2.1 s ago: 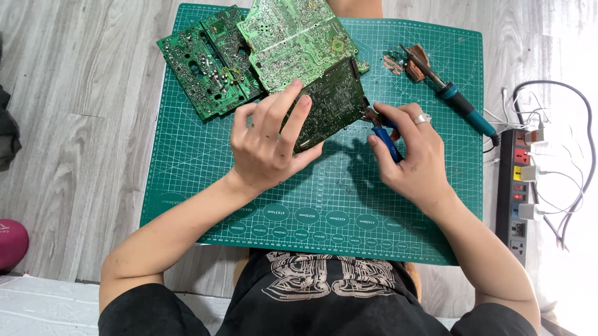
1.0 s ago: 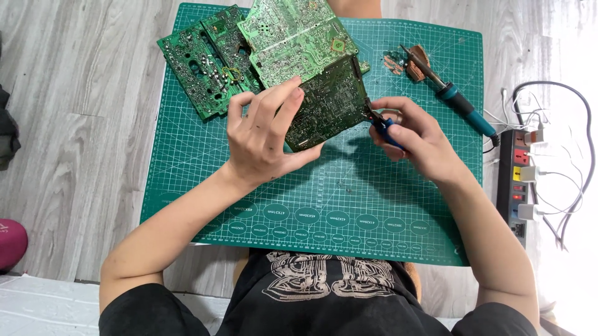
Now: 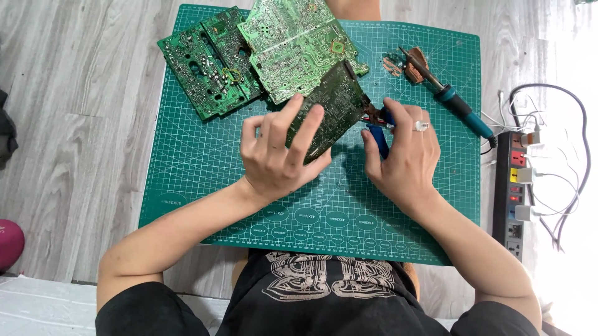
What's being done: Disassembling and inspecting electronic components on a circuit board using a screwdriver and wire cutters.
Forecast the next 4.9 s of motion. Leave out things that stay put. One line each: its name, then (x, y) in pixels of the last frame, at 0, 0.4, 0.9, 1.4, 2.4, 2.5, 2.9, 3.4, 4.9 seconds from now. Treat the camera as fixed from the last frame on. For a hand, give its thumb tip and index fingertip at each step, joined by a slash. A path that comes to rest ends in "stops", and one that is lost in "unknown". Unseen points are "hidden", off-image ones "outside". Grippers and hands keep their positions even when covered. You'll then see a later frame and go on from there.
small dark green circuit board: (327, 112) (326, 111) (325, 108) (321, 101) (326, 116) (326, 116) (324, 119) (321, 110) (319, 103)
left hand: (329, 134)/(318, 109) (329, 133)/(324, 109) (328, 137)/(309, 95) (326, 131)/(302, 87) (314, 138)/(323, 83) (314, 141)/(321, 83) (313, 143)/(321, 86) (321, 137)/(313, 78) (324, 133)/(306, 73)
right hand: (369, 128)/(388, 98) (365, 128)/(376, 101) (378, 131)/(380, 105) (375, 134)/(385, 108) (382, 127)/(373, 103) (381, 127)/(371, 104) (372, 129)/(364, 106) (365, 126)/(373, 99) (367, 128)/(379, 100)

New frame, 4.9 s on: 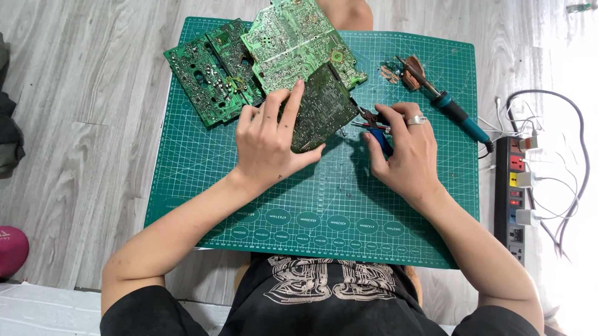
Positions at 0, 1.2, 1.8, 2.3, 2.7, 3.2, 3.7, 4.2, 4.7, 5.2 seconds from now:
small dark green circuit board: (318, 109) (322, 116) (306, 91) (321, 111) (326, 116) (328, 117) (323, 112) (331, 124) (329, 117) (328, 116)
blue-handled wire cutters: (377, 129) (370, 131) (381, 140) (381, 128) (383, 125) (388, 129) (389, 128) (387, 125) (392, 128) (389, 132)
left hand: (323, 138)/(305, 80) (326, 142)/(311, 88) (312, 118)/(292, 66) (326, 138)/(310, 85) (329, 141)/(313, 89) (330, 144)/(315, 90) (326, 140)/(310, 86) (333, 150)/(318, 94) (330, 144)/(314, 89) (326, 138)/(319, 91)
right hand: (365, 133)/(375, 105) (359, 132)/(364, 112) (389, 135)/(380, 114) (365, 133)/(385, 101) (369, 132)/(388, 96) (375, 133)/(389, 99) (378, 132)/(393, 96) (375, 132)/(398, 92) (378, 133)/(406, 92) (376, 139)/(401, 97)

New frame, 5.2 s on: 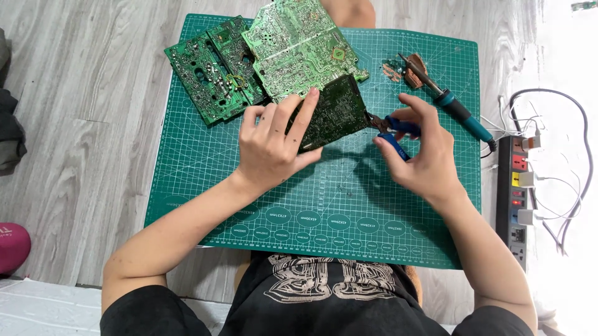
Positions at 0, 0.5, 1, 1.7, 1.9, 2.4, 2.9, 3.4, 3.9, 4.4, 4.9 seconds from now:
small dark green circuit board: (329, 114) (324, 107) (324, 108) (328, 111) (331, 110) (302, 82) (308, 91) (308, 92) (323, 107) (329, 114) (331, 116)
blue-handled wire cutters: (391, 131) (394, 128) (386, 127) (386, 127) (390, 130) (397, 133) (372, 142) (366, 152) (385, 131) stops
left hand: (327, 136)/(320, 88) (334, 135)/(307, 80) (331, 136)/(308, 81) (334, 139)/(315, 84) (332, 138)/(314, 84) (296, 96)/(292, 62) (308, 119)/(291, 65) (308, 120)/(294, 67) (326, 138)/(310, 82) (330, 145)/(313, 88) (333, 146)/(314, 92)
right hand: (377, 138)/(403, 95) (379, 135)/(399, 97) (371, 134)/(392, 97) (373, 133)/(399, 93) (378, 134)/(396, 101) (405, 125)/(400, 106) (363, 153)/(371, 119) (366, 156)/(368, 138) (378, 134)/(390, 109) stops

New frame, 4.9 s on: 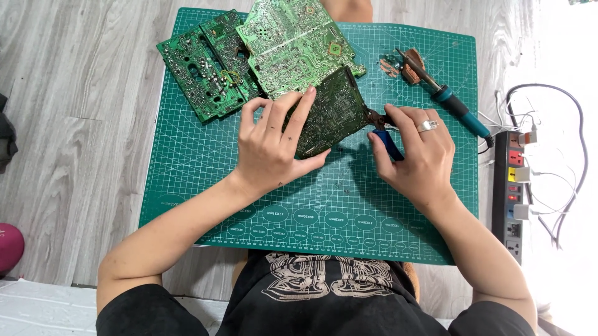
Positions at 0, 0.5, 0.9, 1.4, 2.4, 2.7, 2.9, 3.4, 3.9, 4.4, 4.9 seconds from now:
right hand: (376, 130)/(388, 106) (372, 127)/(385, 103) (372, 131)/(379, 111) (389, 132)/(378, 121) (376, 130)/(385, 110) (374, 129)/(384, 110) (372, 129)/(382, 110) (373, 130)/(380, 114) (389, 127)/(379, 118) (394, 123)/(378, 116) (382, 126)/(380, 117)

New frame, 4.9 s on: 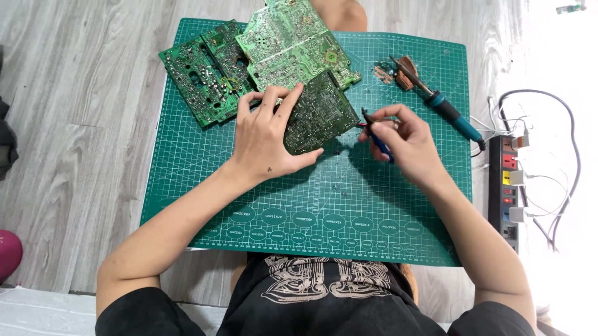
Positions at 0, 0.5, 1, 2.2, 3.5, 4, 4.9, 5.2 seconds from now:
left hand: (318, 148)/(303, 83) (321, 144)/(311, 86) (329, 142)/(311, 89) (331, 143)/(313, 89) (331, 141)/(309, 86) (337, 144)/(317, 93) (330, 145)/(311, 87) (334, 145)/(319, 94)
right hand: (377, 127)/(374, 119) (361, 128)/(373, 114) (360, 127)/(374, 114) (366, 128)/(377, 113) (370, 133)/(376, 120) (360, 128)/(376, 115) (368, 132)/(382, 119) (362, 131)/(377, 117)

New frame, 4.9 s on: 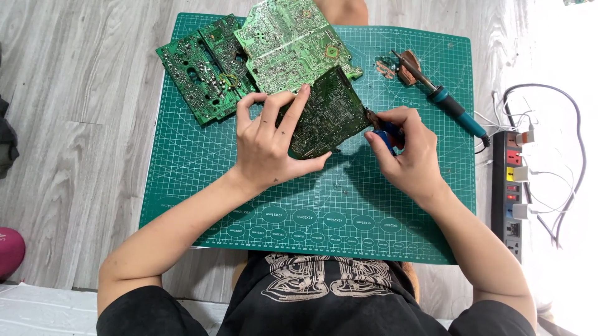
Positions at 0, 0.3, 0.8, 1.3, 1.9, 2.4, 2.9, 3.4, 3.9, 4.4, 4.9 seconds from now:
small dark green circuit board: (325, 113) (326, 117) (324, 111) (326, 116) (321, 110) (308, 102) (315, 102) (326, 122) (324, 119) (313, 115) (303, 117)
blue-handled wire cutters: (382, 131) (378, 131) (381, 130) (376, 130) (375, 133) (364, 147) (360, 144) (383, 126) (381, 127) (380, 113) (389, 105)
left hand: (329, 144)/(310, 85) (334, 144)/(318, 93) (331, 143)/(309, 85) (331, 143)/(318, 93) (323, 137)/(315, 85) (305, 130)/(308, 76) (313, 128)/(312, 83) (324, 150)/(323, 99) (319, 143)/(323, 97) (308, 133)/(302, 78) (313, 132)/(293, 75)
right hand: (368, 130)/(382, 117) (362, 130)/(377, 116) (366, 131)/(378, 118) (360, 128)/(376, 113) (361, 134)/(371, 118) (359, 151)/(359, 138) (354, 148)/(354, 131) (370, 124)/(379, 103) (369, 127)/(375, 108) (377, 117)/(376, 103) (387, 124)/(384, 119)

